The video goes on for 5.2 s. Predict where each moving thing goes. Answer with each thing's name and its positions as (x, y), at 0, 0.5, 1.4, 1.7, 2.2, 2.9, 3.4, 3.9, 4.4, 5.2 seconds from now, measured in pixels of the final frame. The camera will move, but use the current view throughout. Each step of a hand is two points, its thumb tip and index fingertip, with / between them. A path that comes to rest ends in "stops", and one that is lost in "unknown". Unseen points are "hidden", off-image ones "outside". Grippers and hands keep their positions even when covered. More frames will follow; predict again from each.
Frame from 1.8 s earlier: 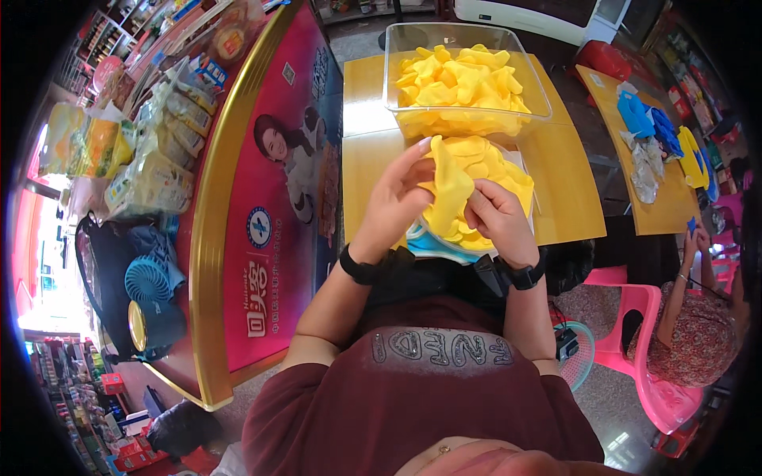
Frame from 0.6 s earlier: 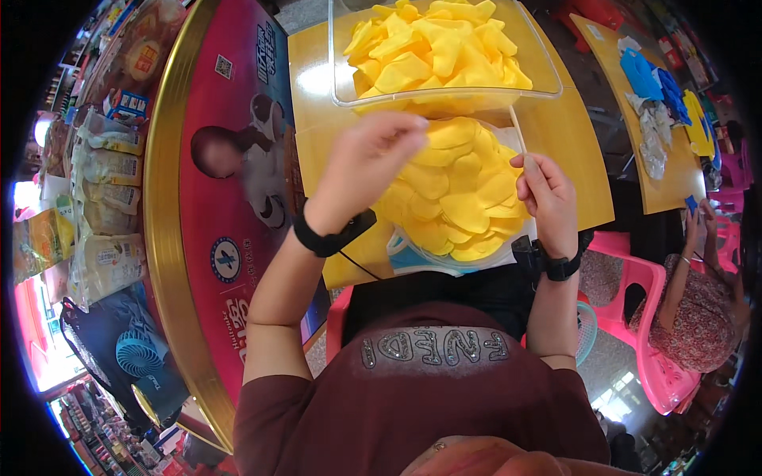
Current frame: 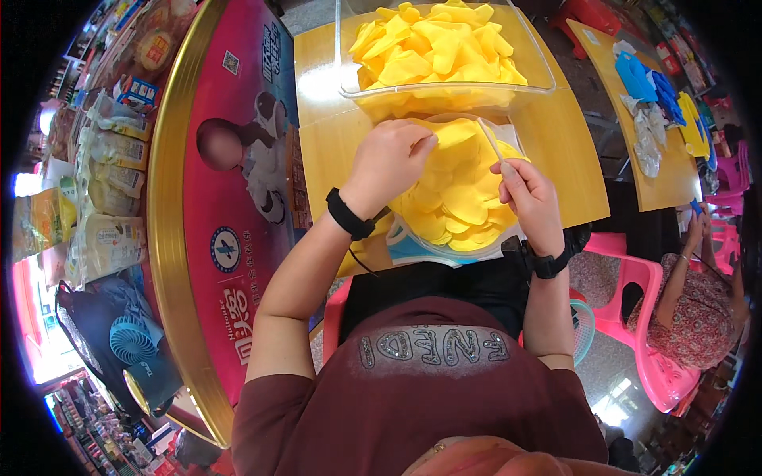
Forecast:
thin wooden stick: (498, 155) (498, 155) (499, 198) (488, 200) (462, 227) (491, 217) (491, 251) (493, 243) (505, 221) (494, 222)
yellow fabric piece: hidden hidden (462, 201) (461, 192) (431, 219) (434, 241) (434, 252) (434, 223) (449, 218) (418, 193)
left hand: (428, 138)/(425, 130) (423, 137)/(427, 119) (454, 188)/(451, 171) (453, 214)/(447, 191) (430, 201)/(424, 156) (398, 241)/(426, 199) (436, 234)/(441, 182) (414, 208)/(417, 189) (434, 227)/(440, 176) (404, 194)/(421, 193)
right hand: (506, 169)/(496, 174) (506, 173)/(494, 176) (461, 209)/(475, 208) (460, 207)/(469, 207) (431, 230)/(426, 239) (464, 207)/(459, 224) (449, 251)/(453, 235) (448, 246)/(452, 242) (491, 205)/(476, 201) (471, 222)/(459, 215)

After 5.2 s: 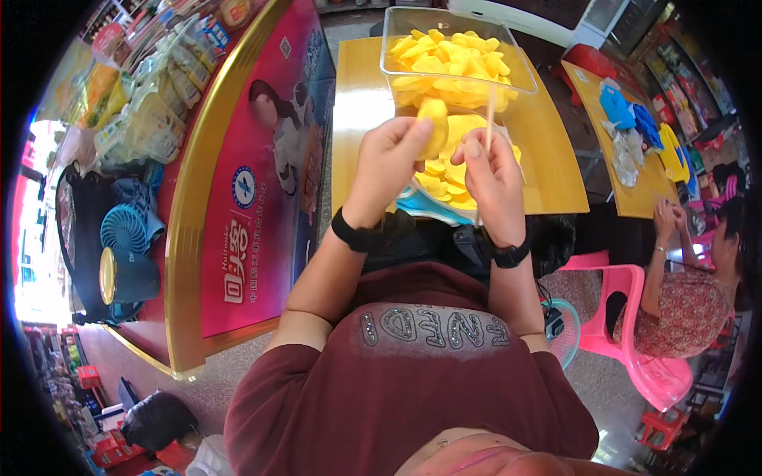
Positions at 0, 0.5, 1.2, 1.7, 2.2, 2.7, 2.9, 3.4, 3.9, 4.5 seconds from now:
thin wooden stick: (487, 149) (439, 145) (449, 151) (455, 155) (455, 152) (448, 154) (443, 157) (445, 152) (445, 155) (442, 150)
yellow fabric piece: (432, 127) (395, 113) (433, 130) (435, 139) (434, 138) (425, 146) (422, 152) (423, 151) (425, 154) (420, 149)
left hand: (424, 121)/(433, 132) (378, 100)/(401, 120) (430, 131)/(433, 144) (438, 135)/(446, 137) (432, 130)/(442, 130) (431, 128)/(437, 128) (434, 131)/(441, 134) (424, 125)/(441, 130) stops
right hand: (470, 142)/(461, 147) (446, 157)/(437, 166) (449, 153)/(438, 158) (445, 159)/(437, 164) (453, 155)/(442, 164) (443, 162)/(435, 169) (440, 166)/(433, 171) (443, 160)/(433, 167) (443, 163)/(435, 169) (437, 159)/(426, 164)

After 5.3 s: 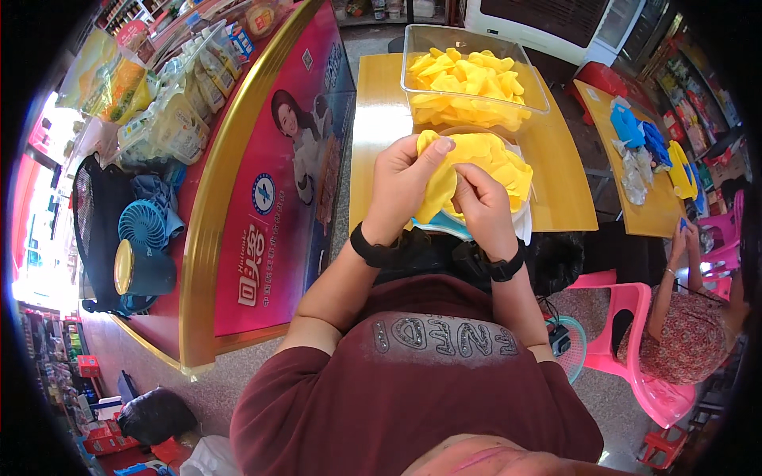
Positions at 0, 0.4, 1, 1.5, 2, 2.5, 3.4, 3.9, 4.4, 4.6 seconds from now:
thin wooden stick: (456, 168) (453, 171) (454, 166) (455, 162) (456, 168) (457, 172) (539, 140) (548, 146) (526, 146) (512, 155)
yellow fabric piece: (436, 170) (432, 174) (435, 177) (434, 129) (437, 158) (437, 157) (433, 62) hidden hidden hidden
yellow fabric piece: hidden hidden hidden hidden hidden hidden hidden hidden (454, 94) (470, 131)
left hand: (443, 143)/(454, 147) (441, 142)/(456, 148) (455, 175)/(456, 167) (449, 153)/(439, 132) (440, 138)/(445, 138) (428, 138)/(443, 139) (418, 41)/(425, 49) (460, 149)/(468, 133) (440, 88)/(442, 91) (463, 120)/(462, 112)
right hand: (453, 180)/(446, 177) (450, 182)/(440, 182) (449, 182)/(443, 192) (459, 172)/(452, 176) (458, 175)/(453, 175) (458, 175)/(443, 179) (538, 150)/(522, 155) (549, 151)/(535, 155) (523, 154)/(513, 157) (499, 156)/(497, 150)

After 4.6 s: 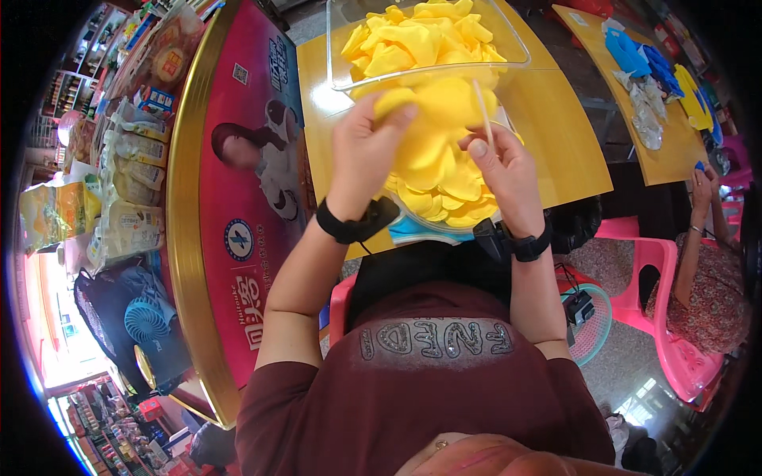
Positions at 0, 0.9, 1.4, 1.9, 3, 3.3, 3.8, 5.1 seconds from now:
thin wooden stick: (489, 136) (505, 132) (477, 154) (453, 179) (451, 176) (465, 181) (450, 194) (498, 162)
yellow fabric piece: (426, 119) (343, 131) (435, 155) (416, 165) (416, 184) (424, 190) (411, 197) (453, 180)
left hand: (413, 110)/(412, 95) (316, 123)/(308, 103) (415, 164)/(406, 127) (409, 185)/(397, 146) (402, 177)/(394, 148) (416, 187)/(405, 160) (406, 176)/(390, 141) (358, 147)/(357, 146)
right hand: (471, 145)/(469, 131) (479, 142)/(492, 119) (443, 165)/(445, 171) (410, 195)/(427, 182) (415, 188)/(432, 192) (432, 177)/(431, 177) (419, 194)/(417, 195) (471, 155)/(462, 150)

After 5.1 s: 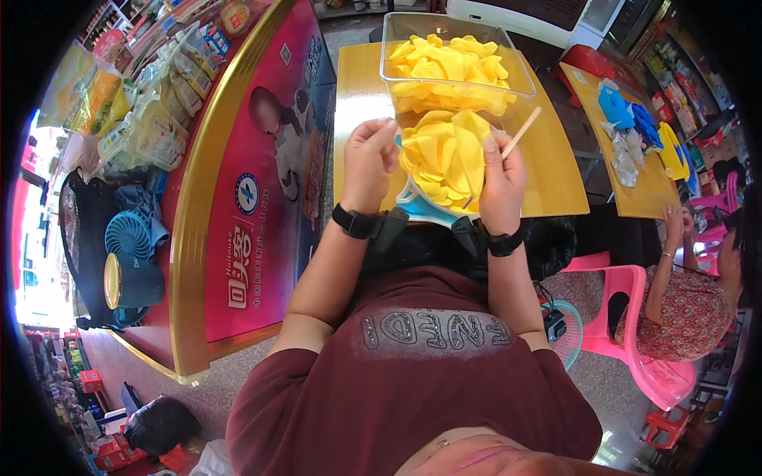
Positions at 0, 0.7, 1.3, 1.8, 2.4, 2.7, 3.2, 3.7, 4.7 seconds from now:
thin wooden stick: (506, 151) (511, 141) (483, 157) (489, 151) (507, 143) (511, 144) (521, 146) (512, 151) (507, 152)
yellow fabric piece: (472, 158) (385, 120) (377, 155) stops
yellow fabric piece: hidden hidden hidden hidden (479, 159) (480, 159) (481, 149) (470, 151) (462, 162)
left hand: (395, 126)/(393, 126) (388, 123)/(394, 126) (384, 134)/(372, 128) (412, 135)/(413, 138) (403, 433)/(420, 364) (438, 363)/(425, 310) (454, 151)/(447, 136) (456, 149)/(452, 139) (450, 142)/(449, 129)
right hand: (488, 141)/(479, 140) (491, 141)/(491, 135) (472, 174)/(481, 165) (485, 164)/(483, 159) (498, 155)/(493, 152) (503, 153)/(499, 150) (503, 151)/(498, 147) (491, 147)/(486, 139) (485, 152)/(477, 141)

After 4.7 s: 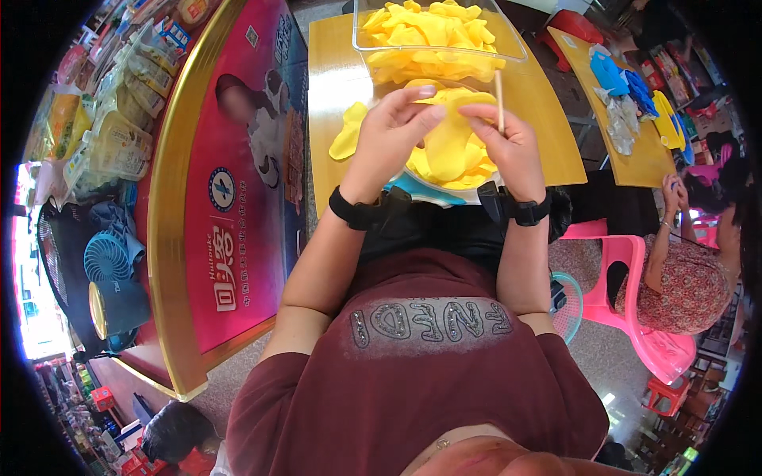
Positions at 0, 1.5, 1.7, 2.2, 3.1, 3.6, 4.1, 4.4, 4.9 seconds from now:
thin wooden stick: (500, 121) (485, 127) (501, 123) (511, 117) (513, 115) (482, 121) (497, 118) (517, 121) (508, 126)
yellow fabric piece: (450, 134) (451, 117) (469, 118) (485, 127) (466, 112) (441, 109) (461, 137) (467, 115) (462, 109)
left hand: (436, 113)/(433, 99) (447, 117)/(443, 95) (460, 113)/(459, 87) (467, 94)/(469, 86) (476, 120)/(473, 95) (430, 114)/(429, 85) (457, 126)/(471, 107) (460, 119)/(451, 96) (465, 111)/(486, 133)
right hand: (476, 122)/(466, 110) (462, 124)/(460, 127) (479, 120)/(475, 123) (497, 109)/(488, 106) (484, 107)/(483, 110) (458, 112)/(456, 118) (482, 103)/(474, 112) (495, 100)/(488, 106) (479, 123)/(476, 111)

